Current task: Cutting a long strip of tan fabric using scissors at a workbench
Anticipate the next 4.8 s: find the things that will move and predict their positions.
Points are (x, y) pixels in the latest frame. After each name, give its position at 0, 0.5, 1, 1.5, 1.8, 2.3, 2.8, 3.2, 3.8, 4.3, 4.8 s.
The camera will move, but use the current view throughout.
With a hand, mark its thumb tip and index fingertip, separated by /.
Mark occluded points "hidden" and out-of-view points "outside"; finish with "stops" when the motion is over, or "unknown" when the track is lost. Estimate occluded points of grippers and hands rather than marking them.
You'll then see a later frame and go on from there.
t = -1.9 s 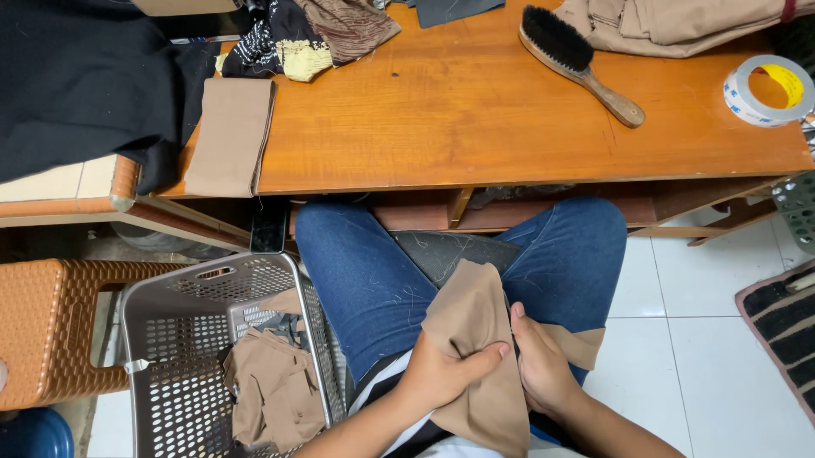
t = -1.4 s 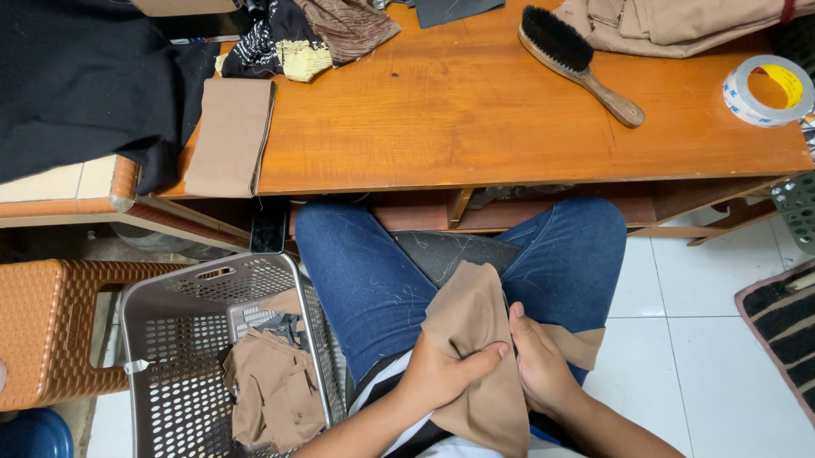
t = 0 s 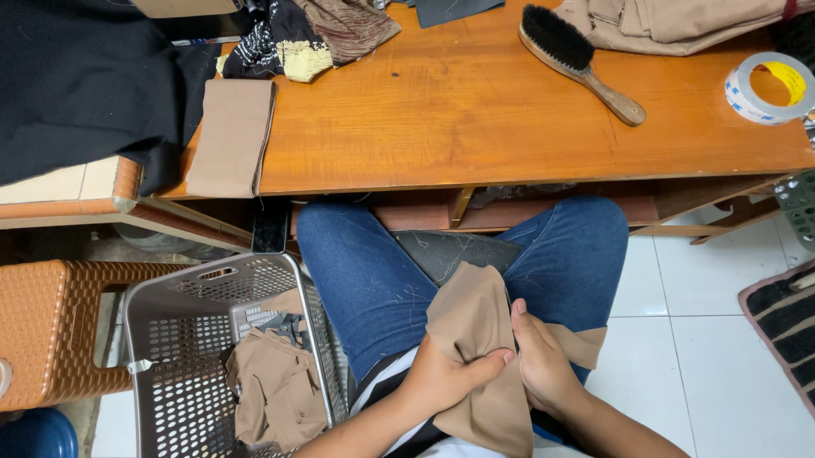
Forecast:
long tan fabric strip: (485, 356) (487, 355) (459, 344) (442, 330) (451, 323) stops
left hand: (507, 352)/(500, 324) (509, 355)/(492, 290) (436, 349)/(476, 275) (431, 310)/(440, 271) (475, 332)/(446, 258) (480, 331)/(451, 259) (486, 335)/(450, 258) (487, 334)/(466, 277) (493, 337)/(459, 263) (494, 337)/(465, 270) (478, 321)/(483, 290)
right hand: (522, 301)/(478, 307) (526, 297)/(489, 306) (487, 343)/(491, 346) (486, 346)/(493, 351) (516, 324)/(476, 326) (506, 322)/(470, 327) (505, 322)/(474, 335) (507, 321)/(475, 343) (506, 318)/(467, 324) (507, 319)/(463, 325) (507, 317)/(478, 330)

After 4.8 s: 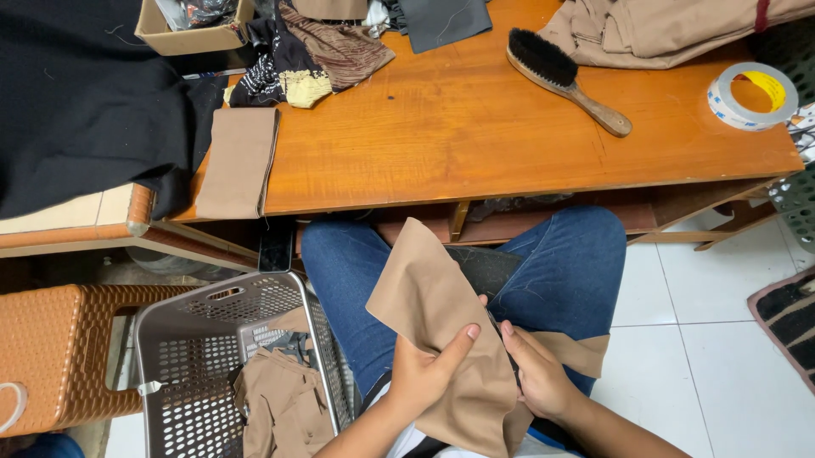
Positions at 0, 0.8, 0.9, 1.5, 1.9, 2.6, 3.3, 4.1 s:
long tan fabric strip: (451, 333) (453, 333) (453, 333) (455, 333) (459, 337) (460, 338) (438, 331) (417, 327)
left hand: (474, 328)/(478, 298) (480, 333)/(478, 302) (480, 332)/(480, 303) (483, 334)/(482, 303) (489, 341)/(488, 309) (492, 343)/(491, 311) (417, 321)/(403, 273) (357, 276)/(368, 250)
right hand: (505, 325)/(477, 339) (503, 324)/(463, 326) (502, 323)/(462, 333) (505, 323)/(470, 314) (508, 323)/(469, 318) (507, 322)/(471, 314) (477, 344)/(485, 355) (472, 354)/(464, 354)

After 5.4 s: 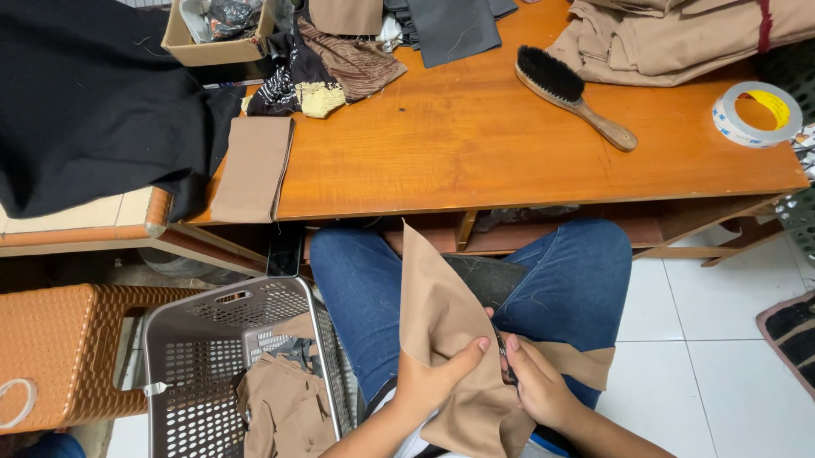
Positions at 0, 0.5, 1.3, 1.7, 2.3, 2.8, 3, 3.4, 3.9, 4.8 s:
long tan fabric strip: (455, 341) (458, 346) (457, 346) (457, 345) (457, 339) (459, 348) (464, 357) (460, 365) (462, 358) (456, 341)
small black thread snips: (503, 354) (504, 356) (505, 355) (504, 354) (516, 336) (511, 351) (511, 356) (508, 359) (512, 362) (516, 354)
left hand: (486, 340)/(476, 308) (487, 340)/(478, 309) (486, 339)/(479, 309) (487, 339)/(480, 310) (479, 339)/(480, 298) (447, 339)/(443, 287) (410, 334)/(446, 289) (438, 317)/(461, 312) (450, 317)/(480, 307) (479, 338)/(463, 304)
right hand: (512, 336)/(505, 369) (514, 336)/(507, 372) (513, 332)/(506, 371) (510, 332)/(504, 369) (510, 351)/(493, 343) (494, 363)/(489, 364) (498, 367)/(488, 363) (489, 369)/(500, 378) (496, 376)/(499, 380) (523, 339)/(479, 328)

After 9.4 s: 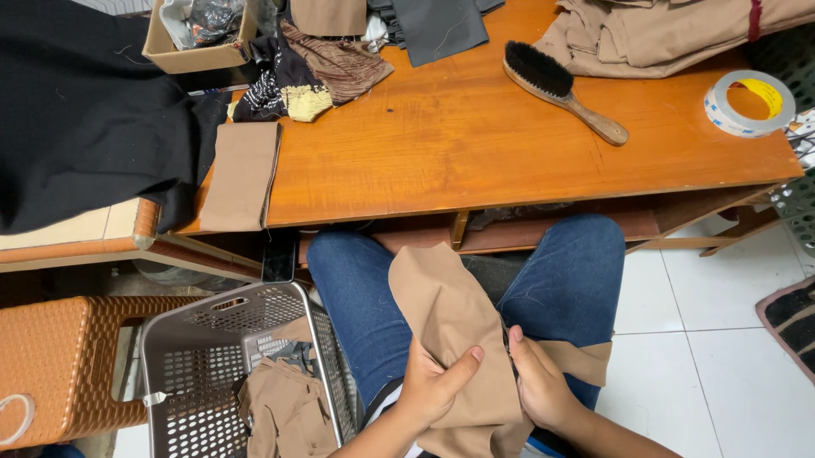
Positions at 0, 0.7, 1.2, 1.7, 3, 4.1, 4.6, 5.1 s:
long tan fabric strip: (460, 347) (458, 347) (456, 363) (470, 341) (465, 365) (478, 385) (483, 376) (479, 373)
small black thread snips: (509, 349) (507, 341) (515, 352) (523, 351) (559, 341) (552, 372) (567, 332) (566, 331)
left hand: (476, 349)/(455, 306) (472, 347)/(444, 299) (421, 335)/(480, 292) (457, 306)/(453, 258) (449, 341)/(470, 323) (507, 409)/(509, 341) (512, 393)/(508, 334) (504, 389)/(496, 329)
right hand: (514, 330)/(474, 334) (512, 325)/(479, 341) (488, 359)/(498, 366) (501, 363)/(505, 367) (530, 344)/(515, 353) (511, 374)/(522, 378) (527, 335)/(532, 337) (531, 333)/(531, 342)

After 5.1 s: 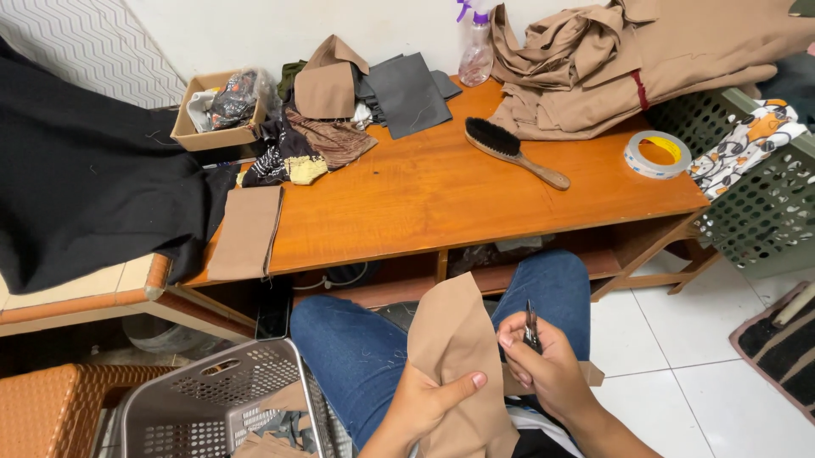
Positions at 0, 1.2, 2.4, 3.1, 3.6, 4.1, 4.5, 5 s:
long tan fabric strip: (461, 365) (453, 361) (461, 367) (451, 359) (445, 357) (447, 356) (447, 357) (453, 358)
small black thread snips: (531, 329) (601, 262) (642, 281) (518, 355) (517, 356) (526, 336) (520, 344) (555, 314)
left hand: (482, 374)/(472, 328) (472, 377)/(464, 331) (479, 382)/(423, 290) (419, 336)/(435, 315) (472, 357)/(455, 309) (476, 362)/(466, 315) (477, 362)/(467, 314) (479, 367)/(464, 326)
right hand: (503, 334)/(504, 343) (575, 250)/(566, 248) (626, 257)/(628, 261) (485, 357)/(486, 363) (483, 360)/(486, 360) (495, 340)/(493, 347) (486, 355)/(491, 360) (523, 313)/(520, 323)

